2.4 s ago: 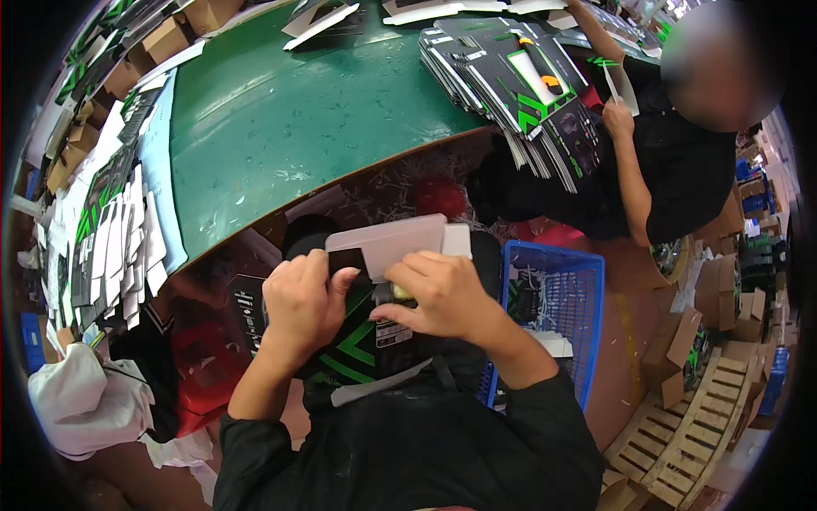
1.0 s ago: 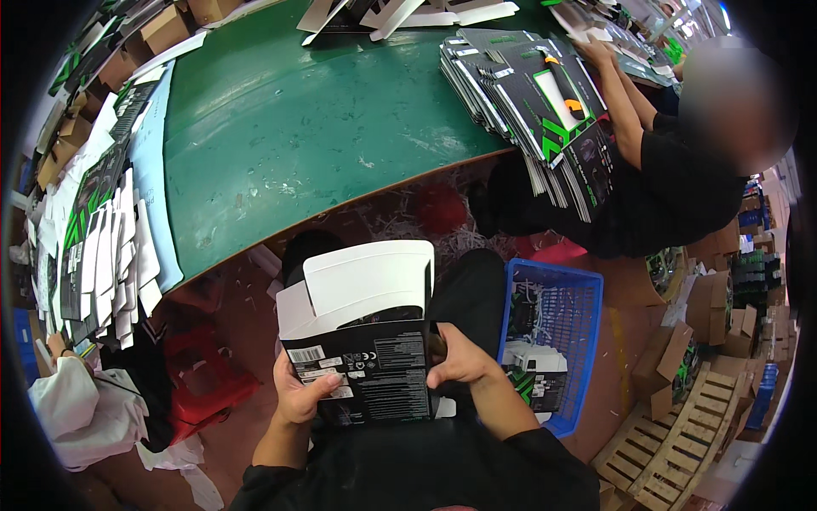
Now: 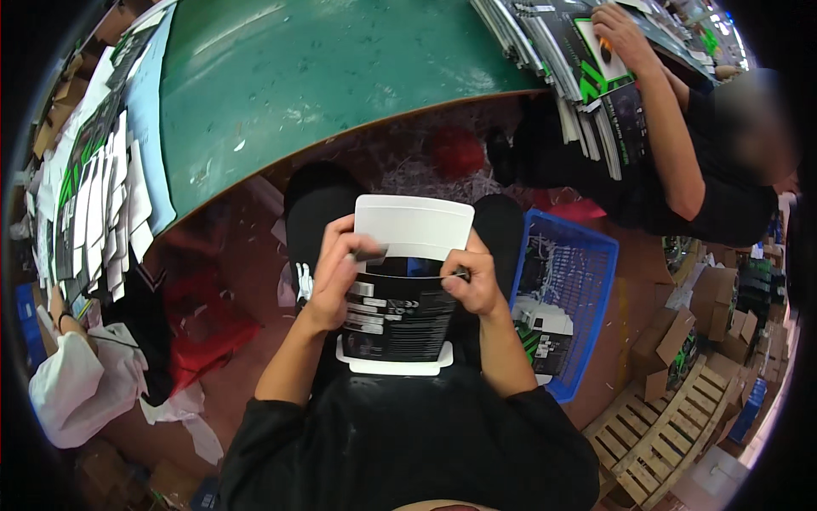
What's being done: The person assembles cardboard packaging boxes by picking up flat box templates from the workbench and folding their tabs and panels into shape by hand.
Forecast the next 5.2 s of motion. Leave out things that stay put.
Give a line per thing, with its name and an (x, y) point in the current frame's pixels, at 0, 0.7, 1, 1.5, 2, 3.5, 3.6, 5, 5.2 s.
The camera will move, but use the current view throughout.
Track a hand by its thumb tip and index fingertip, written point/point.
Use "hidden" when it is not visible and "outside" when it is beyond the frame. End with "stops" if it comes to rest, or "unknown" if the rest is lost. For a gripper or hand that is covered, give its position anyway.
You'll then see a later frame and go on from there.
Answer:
black and green cardboard box: (402, 294) (411, 303) (407, 305) (406, 308) (401, 309) (214, 34) (212, 15) outside outside
small yellow cutter: (460, 275) (481, 267) (483, 270) (488, 286) (474, 300) (488, 267) (484, 269) (466, 277) hidden
left hand: (353, 261)/(375, 255) (375, 289)/(371, 275) (363, 277)/(360, 258) (367, 319)/(376, 293) (382, 320)/(376, 306) (145, 64)/(159, 73) (139, 55)/(150, 71) (402, 292)/(403, 276) (224, 284)/(200, 284)
right hand: (439, 287)/(446, 280) (447, 273)/(454, 241) (445, 259)/(450, 248) (464, 282)/(443, 272) (437, 322)/(438, 290) (528, 247)/(483, 241) (524, 246)/(479, 243) (442, 271)/(448, 284) (398, 284)/(411, 293)

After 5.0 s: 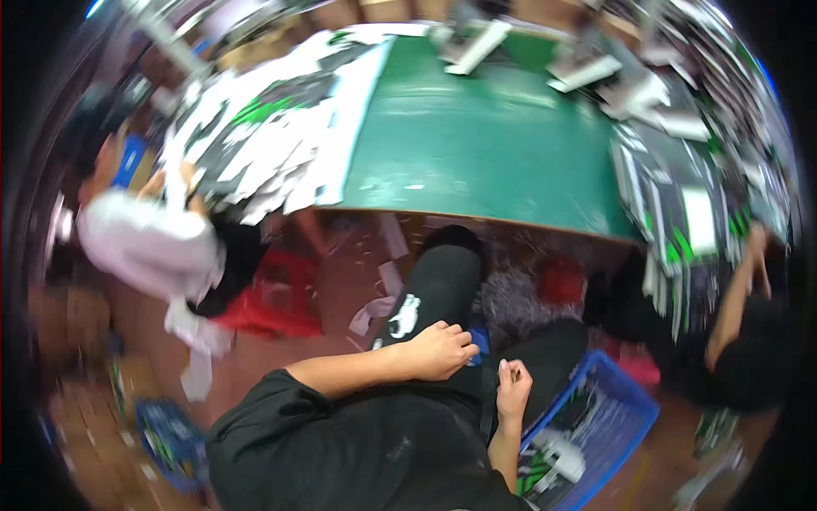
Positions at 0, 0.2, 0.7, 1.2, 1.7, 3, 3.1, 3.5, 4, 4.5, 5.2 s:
stack of flat box templates: (268, 141) (268, 141) (241, 169) (292, 148) (300, 145) (307, 171) (320, 175) (369, 194) (411, 144) (444, 161) (444, 161)
black and green cardboard box: hidden (239, 148) (239, 148) (287, 136) (290, 133) (320, 159) (334, 159) (393, 169) (421, 115) (444, 98) (456, 347)
left hand: (459, 361)/(466, 349) (334, 278)/(316, 267) (222, 201)/(225, 201) (272, 185)/(280, 189) (201, 181)/(197, 191) (251, 229)/(260, 213) (269, 239)/(277, 219) (384, 282)/(382, 257) (475, 221)/(482, 213) (329, 268)/(325, 222) (491, 343)/(483, 314)
right hand: (498, 361)/(497, 374) (459, 354)/(465, 366) (393, 213)/(398, 226) (341, 124)/(372, 123) (331, 137)/(366, 122) (367, 134)/(395, 113) (382, 133)/(403, 111) (439, 126)/(441, 105) (451, 120)/(484, 85) (511, 112)/(532, 80) (545, 368)/(563, 352)

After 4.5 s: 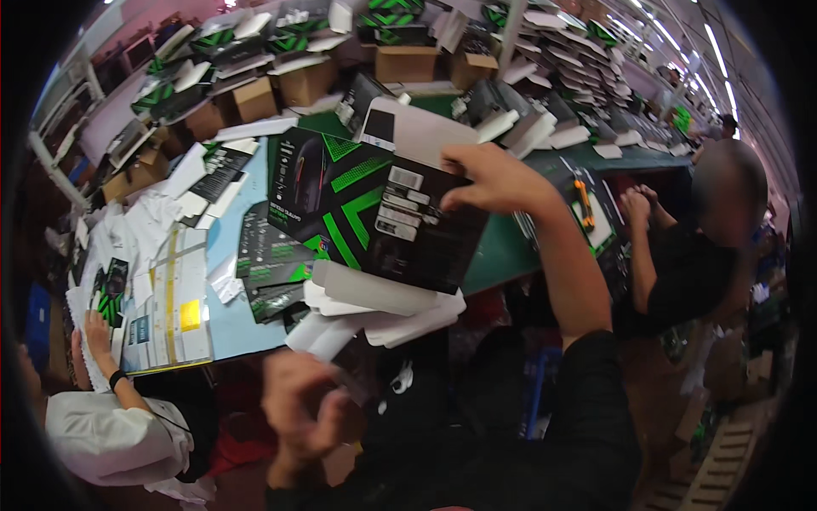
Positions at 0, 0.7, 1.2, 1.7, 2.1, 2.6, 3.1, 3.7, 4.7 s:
small yellow cutter: hidden hidden hidden hidden hidden hidden hidden (585, 353) (582, 373)
black and green cardboard box: (377, 204) (483, 411) (508, 428) (520, 420) (517, 417) (516, 419) (509, 413) (492, 377) (491, 370)
left hand: (359, 399)/(335, 363) (495, 392)/(482, 377) (516, 416)/(505, 400) (532, 409)/(524, 397) (530, 406)/(523, 396) (527, 410)/(520, 400) (493, 349)/(508, 350) (496, 404)/(491, 408) (507, 407)/(497, 407)
right hand: (445, 210)/(457, 174) (544, 389)/(554, 375) (533, 404)/(555, 399) (554, 395)/(568, 390) (548, 390)/(562, 386) (546, 394)/(560, 386) (625, 395)/(627, 395) (577, 340)/(588, 344) (574, 357)/(583, 362)

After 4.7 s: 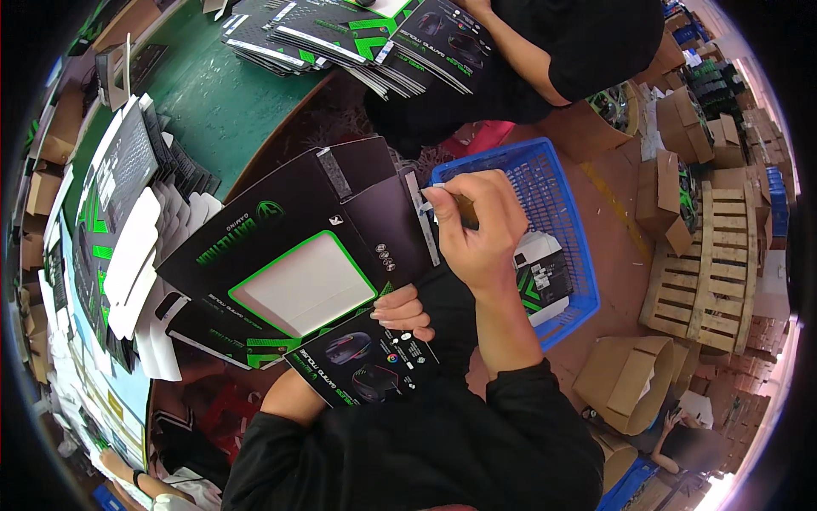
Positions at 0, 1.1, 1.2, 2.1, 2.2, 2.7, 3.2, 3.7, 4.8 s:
small yellow cutter: (460, 208) hidden hidden (465, 277) (466, 249) (422, 284) (418, 277) (415, 268) hidden
black and green cardboard box: (304, 278) (385, 281) (372, 281) (361, 281) (346, 286) (347, 300) stops
left hand: (383, 300)/(374, 305) (292, 241)/(307, 243) (292, 238)/(305, 245) (354, 316)/(321, 264) (336, 313)/(313, 269) (330, 333)/(327, 287) (316, 343)/(318, 293) (336, 336)/(326, 298) (311, 333)/(311, 293)
right hand: (429, 188)/(451, 189) (390, 215)/(388, 214) (424, 199)/(420, 191) (407, 263)/(425, 230) (436, 255)/(436, 226) (416, 309)/(385, 281) (408, 292)/(389, 275) (388, 304)/(400, 229) (381, 285)/(385, 272)

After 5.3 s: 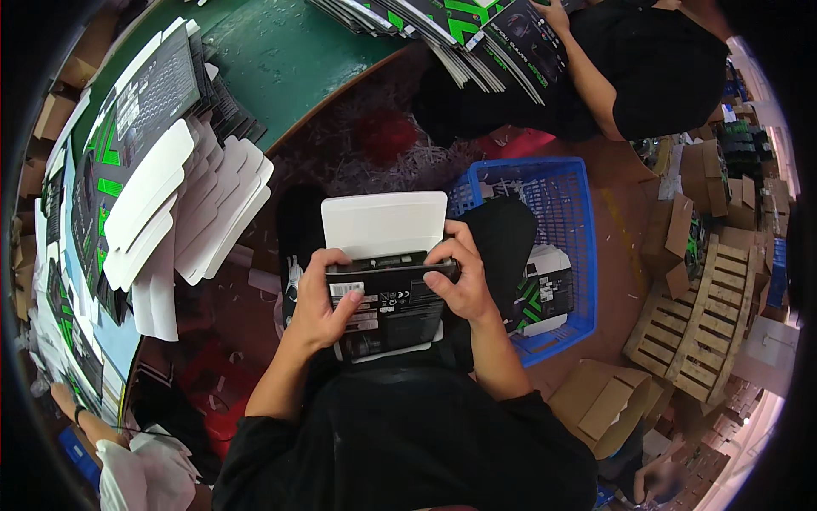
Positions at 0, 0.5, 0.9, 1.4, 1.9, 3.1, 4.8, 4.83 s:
small yellow cutter: (454, 268) (441, 253) (438, 249) (428, 255) (429, 256) (424, 283) (449, 258) (449, 259)
black and green cardboard box: (387, 284) (378, 289) (379, 293) (368, 298) (371, 300) (368, 298) (147, 3) outside
left hand: (360, 292)/(340, 248) (330, 262)/(322, 236) (327, 261)/(332, 244) (310, 287)/(323, 256) (319, 290)/(331, 273) (347, 296)/(339, 289) unknown
right hand: (419, 278)/(429, 256) (408, 254)/(428, 218) (403, 241)/(409, 232) (396, 249)/(394, 242) (394, 251)/(394, 242) (382, 293)/(382, 275) (449, 230)/(442, 232) (446, 232)/(440, 235)

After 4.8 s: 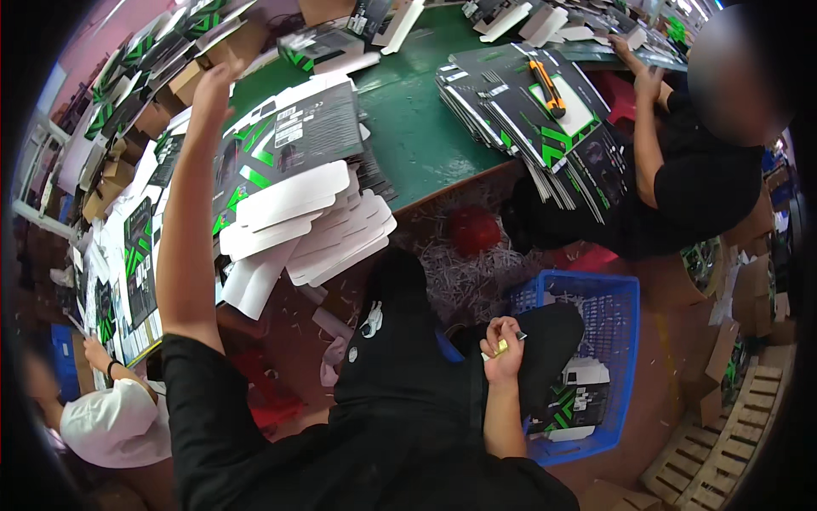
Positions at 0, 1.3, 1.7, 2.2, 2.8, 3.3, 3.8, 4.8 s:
small yellow cutter: (504, 345) hidden hidden (633, 298) (542, 261) (534, 258) (533, 266) (545, 273)
black and green cardboard box: (285, 153) (390, 267) (409, 348) (474, 352) (399, 301) (411, 315) (418, 317) (420, 322)
white tape backing strip: hidden hidden hidden hidden (486, 225) (502, 248) (509, 253) (520, 263)
left hand: (244, 70)/(233, 69) (380, 253)/(422, 142) (426, 338)/(502, 231) (432, 273)/(453, 255) (455, 302)/(511, 324) (461, 295)/(515, 316) (464, 289)/(518, 307) (467, 290)/(517, 303)
right hand: (507, 322)/(502, 323) (493, 314)/(483, 296) (474, 310)/(481, 306) (628, 297)/(636, 295) (530, 242)/(542, 243) (524, 243)/(537, 253) (522, 248)/(538, 258) (526, 260)/(547, 269)

